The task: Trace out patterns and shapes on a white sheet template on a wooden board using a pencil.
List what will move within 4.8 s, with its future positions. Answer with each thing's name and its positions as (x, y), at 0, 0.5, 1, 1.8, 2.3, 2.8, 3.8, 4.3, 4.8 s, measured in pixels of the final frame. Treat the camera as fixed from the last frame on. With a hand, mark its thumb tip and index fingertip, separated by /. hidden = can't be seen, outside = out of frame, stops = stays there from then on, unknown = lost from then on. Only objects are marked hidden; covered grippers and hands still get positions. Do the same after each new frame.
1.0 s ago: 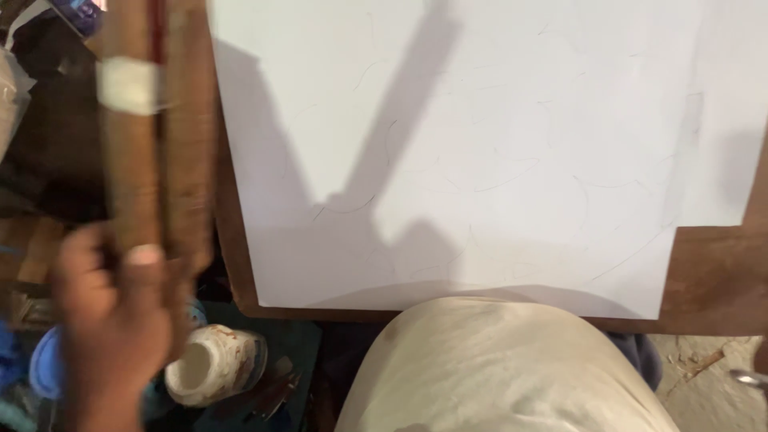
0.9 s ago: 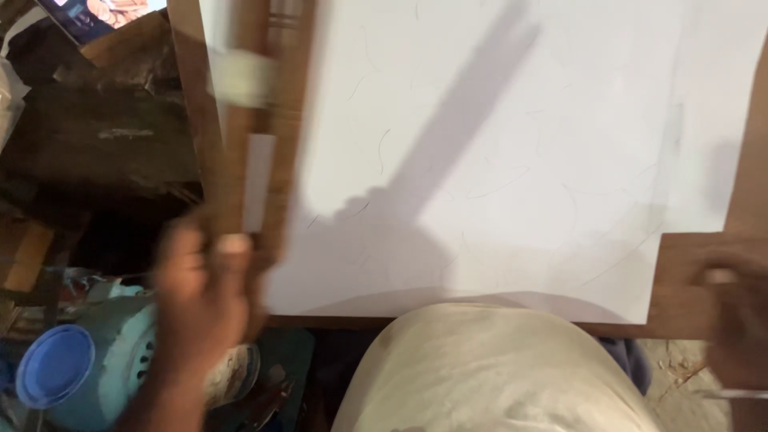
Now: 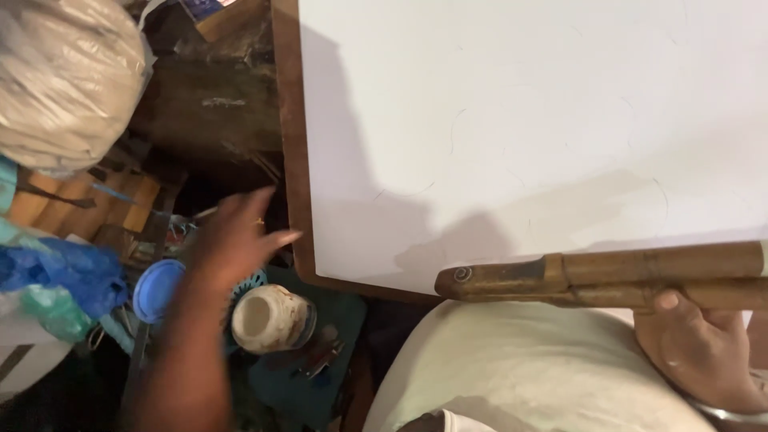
long wooden hinged tool with tape band: (642, 276) (655, 279) (642, 266) (616, 251) (614, 248) (616, 250) (617, 248) (622, 243) (625, 259)
round blue jar lid: (157, 290) (175, 280) (188, 242) (261, 294) (262, 298) (272, 287) (270, 290) (258, 298) (258, 298)
left hand: (300, 236)/(273, 188) (197, 308)/(175, 255) (221, 276)/(168, 209) (292, 308)/(232, 294) (287, 314)/(233, 301) (294, 301)/(243, 287) (300, 316)/(273, 263) (338, 327)/(325, 312) (339, 340)/(337, 330)
right hand: (668, 299)/(667, 282) (650, 304)/(647, 287) (664, 284)/(651, 254) (651, 268)/(613, 233) (651, 263)/(613, 229) (650, 262)/(610, 230) (640, 260)/(611, 240) (622, 255)/(591, 255) (656, 286)/(634, 288)

